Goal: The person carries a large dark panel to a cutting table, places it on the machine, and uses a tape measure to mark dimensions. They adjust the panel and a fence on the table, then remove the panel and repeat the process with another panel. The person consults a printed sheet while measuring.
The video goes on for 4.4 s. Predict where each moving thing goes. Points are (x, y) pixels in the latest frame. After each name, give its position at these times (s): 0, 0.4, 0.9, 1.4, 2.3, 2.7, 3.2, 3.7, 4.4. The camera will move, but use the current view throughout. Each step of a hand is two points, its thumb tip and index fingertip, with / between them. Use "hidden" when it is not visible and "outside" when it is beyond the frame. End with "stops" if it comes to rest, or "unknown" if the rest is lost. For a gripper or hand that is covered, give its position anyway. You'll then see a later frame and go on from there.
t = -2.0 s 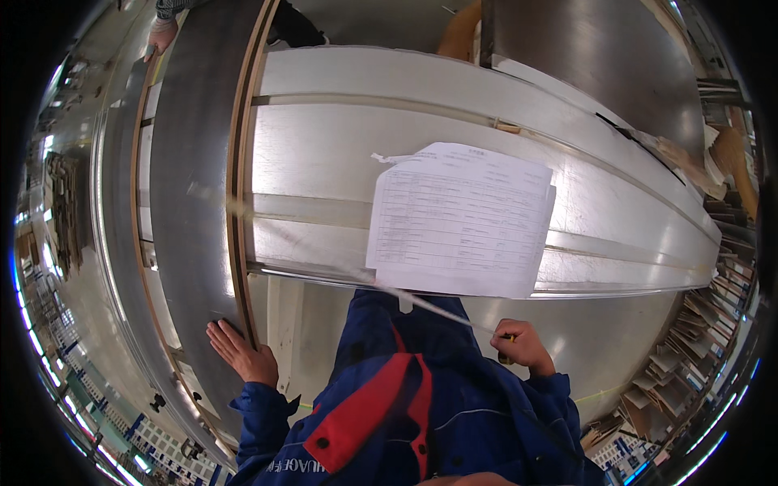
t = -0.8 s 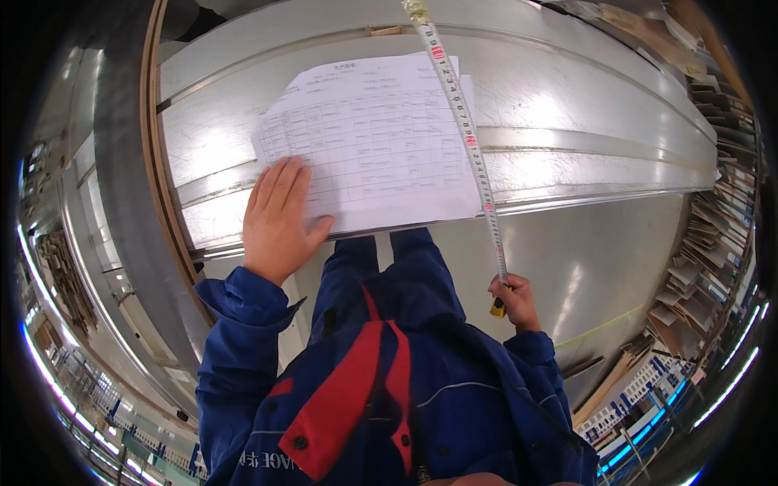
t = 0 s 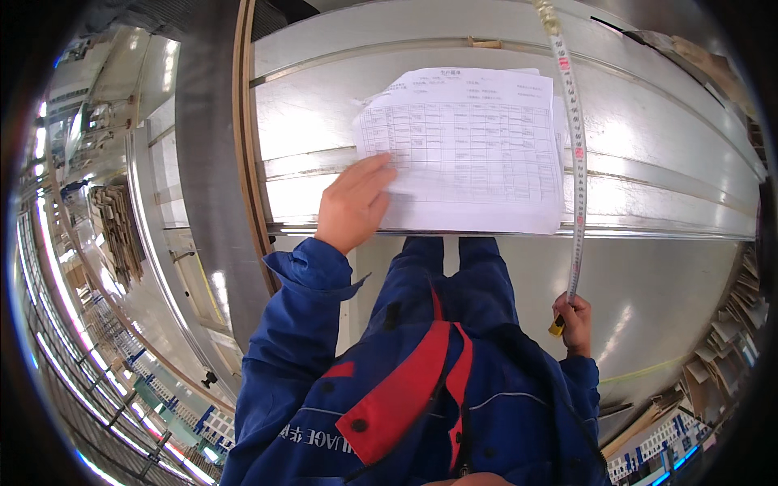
yellow tape measure: (558, 324) (595, 286) (608, 247) stops
top printed paper sheet: (459, 151) (371, 70) (358, 70) (346, 66) (347, 68) (343, 68) (332, 58) (344, 56) (343, 63)
left hand: (389, 191)/(391, 165) (325, 146)/(326, 140) (321, 146)/(320, 139) (318, 146)/(318, 139) (319, 145)/(320, 141) (317, 144)/(317, 141) (309, 144)/(311, 139) (320, 144)/(322, 139) (318, 145)/(318, 138)
right hand: (559, 301)/(557, 310) (603, 253)/(597, 263) (618, 207)/(614, 225) (607, 204)/(613, 222) stops

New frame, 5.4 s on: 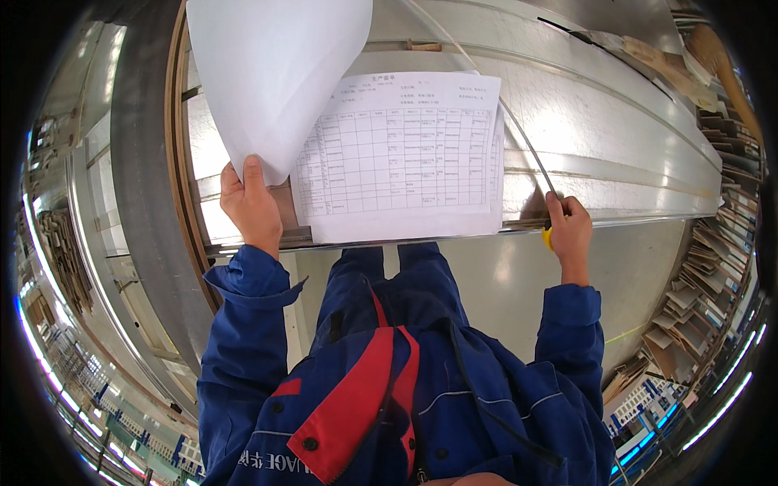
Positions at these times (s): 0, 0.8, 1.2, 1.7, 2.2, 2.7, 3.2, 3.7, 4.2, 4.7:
yellow tape measure: (548, 237) (547, 235) (546, 235) (549, 242) (537, 272) (402, 283) (411, 292) (400, 286) (401, 285) (417, 276)
top printed paper sheet: (275, 70) (282, 69) (290, 68) (324, 54) (405, 168) (355, 181) stops
left hand: (249, 158)/(251, 151) (253, 156)/(255, 149) (254, 156)/(254, 149) (265, 160)/(264, 149) (343, 233)/(327, 211) (202, 315)/(179, 311) (167, 290)/(154, 282) stops
right hand: (548, 194)/(556, 214) (548, 192)/(556, 214) (548, 193)/(555, 213) (557, 203)/(554, 219) (527, 241)/(521, 252) (377, 281)/(393, 274) (383, 274)/(399, 268) (376, 264)/(389, 260) (377, 261)/(389, 258) (389, 255)/(409, 252)

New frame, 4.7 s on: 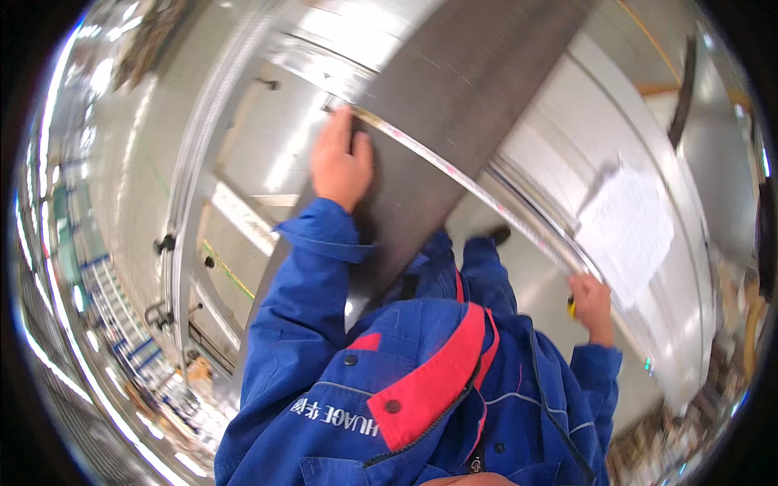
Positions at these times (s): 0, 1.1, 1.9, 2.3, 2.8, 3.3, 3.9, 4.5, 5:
yellow tape measure: (573, 306) (523, 267) hidden hidden hidden hidden hidden hidden hidden
stack of long dark panels: (411, 170) (411, 170) (364, 267) (329, 310) stops
fence stop with black knob: (165, 244) (165, 244) (167, 241) (163, 245) (165, 248) (163, 264) (160, 269) (158, 269) (155, 274)
left hand: (362, 136)/(346, 110) (482, 261)/(485, 242) (171, 236)/(167, 233) (175, 240)/(171, 250) (180, 230)/(175, 237) (177, 246)/(172, 247) stops
right hand: (571, 280)/(574, 287) (505, 225)/(514, 228) (367, 61)/(364, 40) (182, 213)/(172, 190) (181, 216)/(185, 193) (181, 211)/(184, 191) (179, 244)/(169, 235) stops

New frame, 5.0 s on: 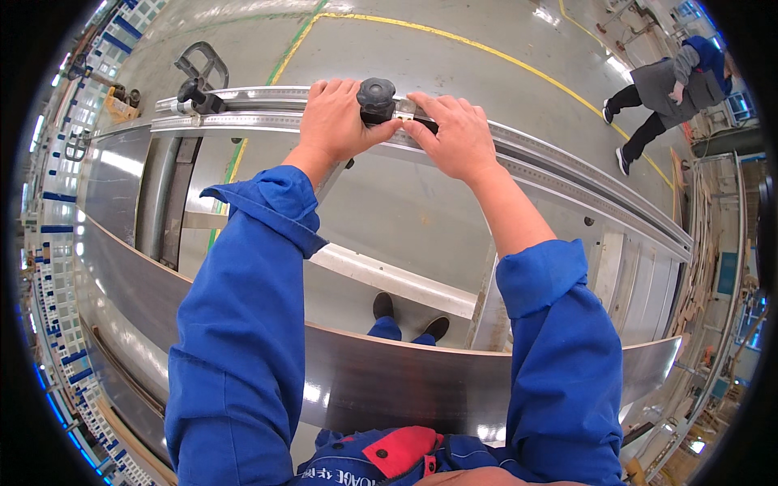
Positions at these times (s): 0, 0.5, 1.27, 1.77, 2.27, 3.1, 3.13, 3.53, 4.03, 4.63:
stack of long dark panels: (401, 386) (401, 386) (401, 386) (401, 386) (543, 362) (525, 314) (528, 312) (534, 313) (505, 330) (499, 360)
fence stop with black knob: (378, 103) (377, 102) (385, 111) (362, 102) (378, 144) stops
metal sliding saw table: (584, 438) (584, 438) (584, 438) (584, 438) (584, 438) (533, 481) (532, 483) outside (536, 484) (535, 477)
left hand: (394, 121)/(377, 95) (391, 120)/(376, 96) (415, 106)/(392, 98) (348, 93)/(356, 83) (506, 360)/(553, 334) (450, 389)/(503, 384) (448, 389)/(503, 383) (443, 386)/(500, 377) (447, 394)/(497, 384) (451, 407)/(501, 402)

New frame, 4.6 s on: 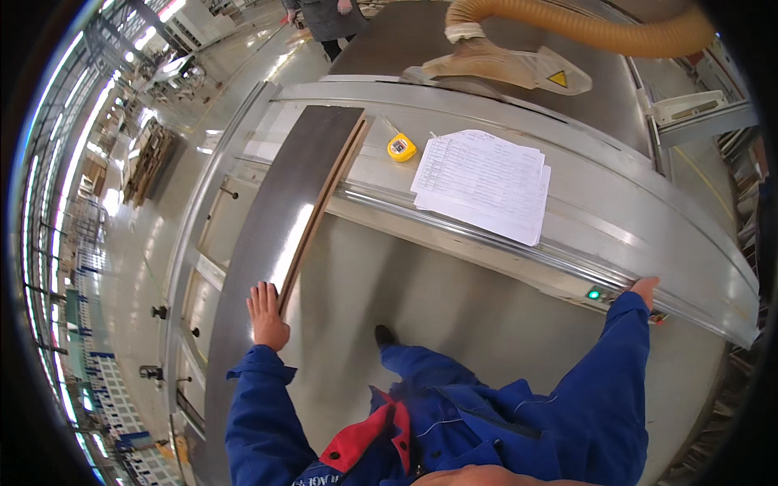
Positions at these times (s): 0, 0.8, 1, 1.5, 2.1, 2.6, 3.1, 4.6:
stack of long dark panels: (258, 279) (253, 295) (254, 280) (258, 272) (258, 276) (258, 276) (258, 276) (285, 468)
metal sliding saw table: (547, 200) (558, 191) (563, 193) (569, 194) (545, 181) (324, 220) hidden hidden
left hand: (277, 321)/(268, 285) (283, 321)/(273, 283) (287, 318)/(277, 283) (290, 303)/(281, 272) (358, 151)/(347, 151) (330, 387)/(327, 385) outside outside
right hand: (657, 275)/(639, 294) (653, 272)/(638, 279) (636, 261)/(624, 265) (631, 256)/(620, 261) (592, 255)/(581, 265) (388, 316)/(392, 311) outside outside

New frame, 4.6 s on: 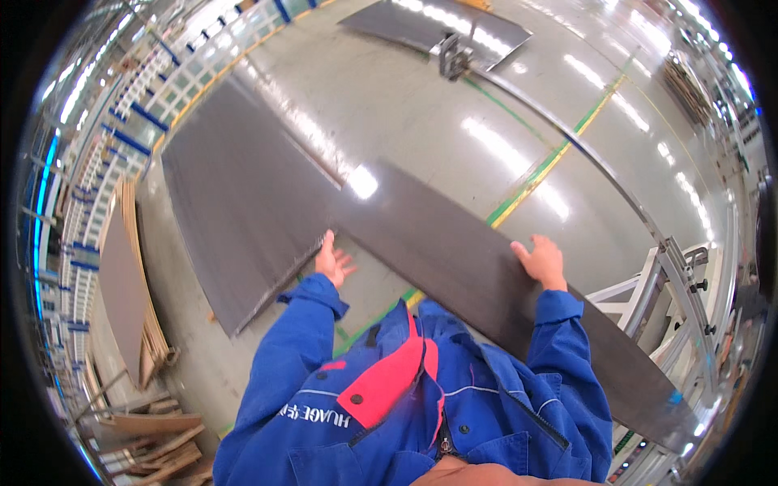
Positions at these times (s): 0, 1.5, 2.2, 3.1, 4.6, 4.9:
stack of long dark panels: (504, 292) (549, 232) (550, 221) (544, 241) (686, 354) (686, 354)
left hand: (333, 232)/(335, 246) (425, 134)/(436, 146) (427, 126)/(439, 139) (420, 114)/(409, 121) (568, 455)/(570, 452) outside
right hand: (516, 247)/(534, 241) (566, 174)/(580, 190) (564, 166)/(579, 181) (553, 151)/(566, 164) (397, 470)/(395, 472) (385, 480)/(379, 477)

